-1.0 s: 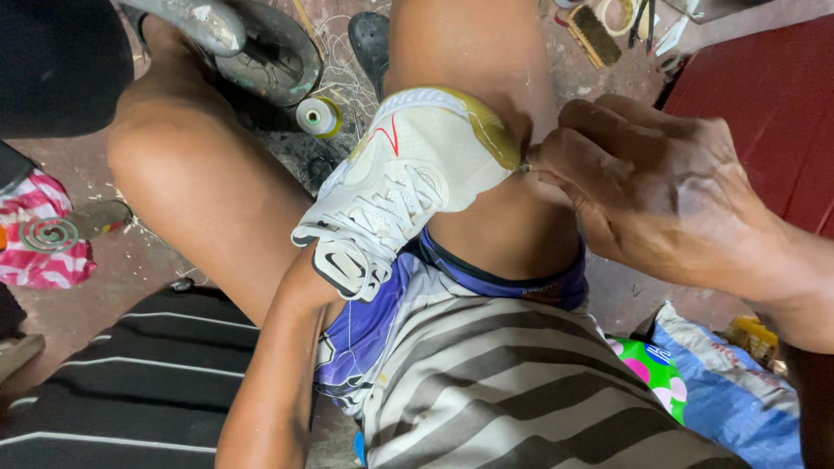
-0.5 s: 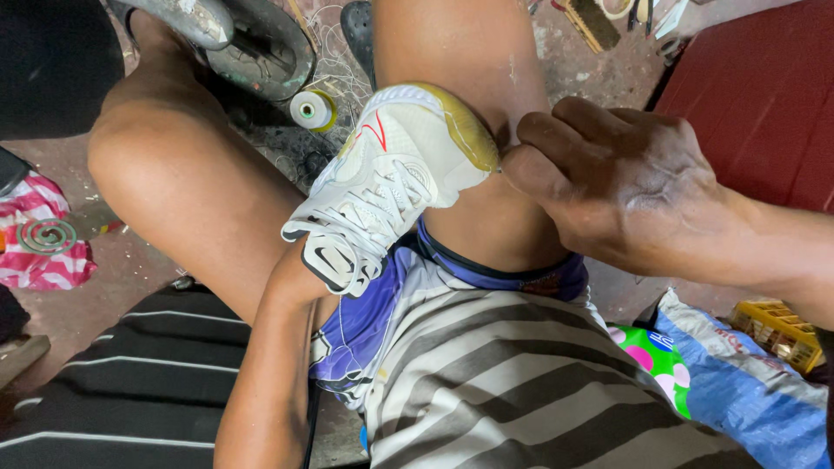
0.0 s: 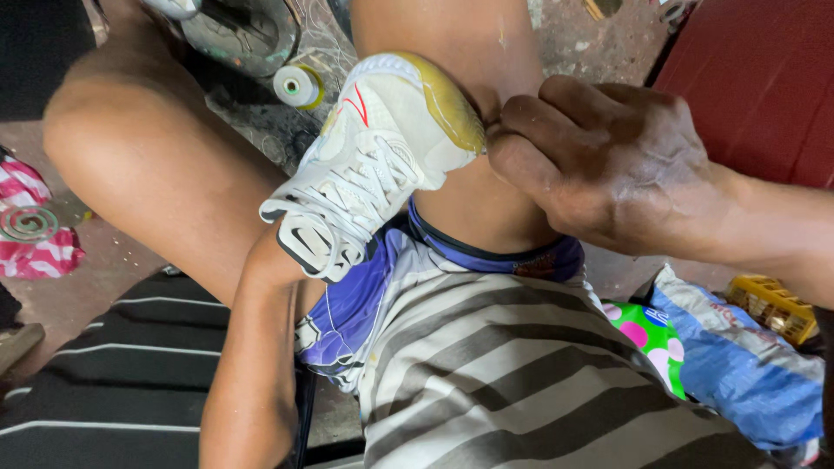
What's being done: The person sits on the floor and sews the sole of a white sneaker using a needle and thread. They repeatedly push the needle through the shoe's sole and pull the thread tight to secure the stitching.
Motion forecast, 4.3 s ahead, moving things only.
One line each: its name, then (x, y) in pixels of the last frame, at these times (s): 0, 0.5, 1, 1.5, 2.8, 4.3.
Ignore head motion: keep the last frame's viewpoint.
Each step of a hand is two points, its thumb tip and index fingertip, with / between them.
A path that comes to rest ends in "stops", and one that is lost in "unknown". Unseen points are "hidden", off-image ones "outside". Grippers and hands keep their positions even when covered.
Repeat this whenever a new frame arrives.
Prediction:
white sneaker: (371, 159) (376, 184) (370, 210) (364, 227) (442, 128) (442, 128)
sewing awl needle: (491, 146) (505, 119) (527, 105) (601, 34) (589, 124) (518, 156)
white thread: hidden hidden (504, 119) (529, 93) (500, 137) (494, 166)
left hand: (327, 213)/(327, 179) (338, 244)/(348, 215) (331, 259)/(351, 233) (325, 294)/(339, 268) (474, 179)/(468, 79) (511, 176)/(493, 49)
right hand: (537, 159)/(510, 140) (531, 137)/(522, 103) (506, 146)/(564, 86) (534, 125)/(651, 33) (526, 152)/(536, 138) (502, 172)/(493, 129)

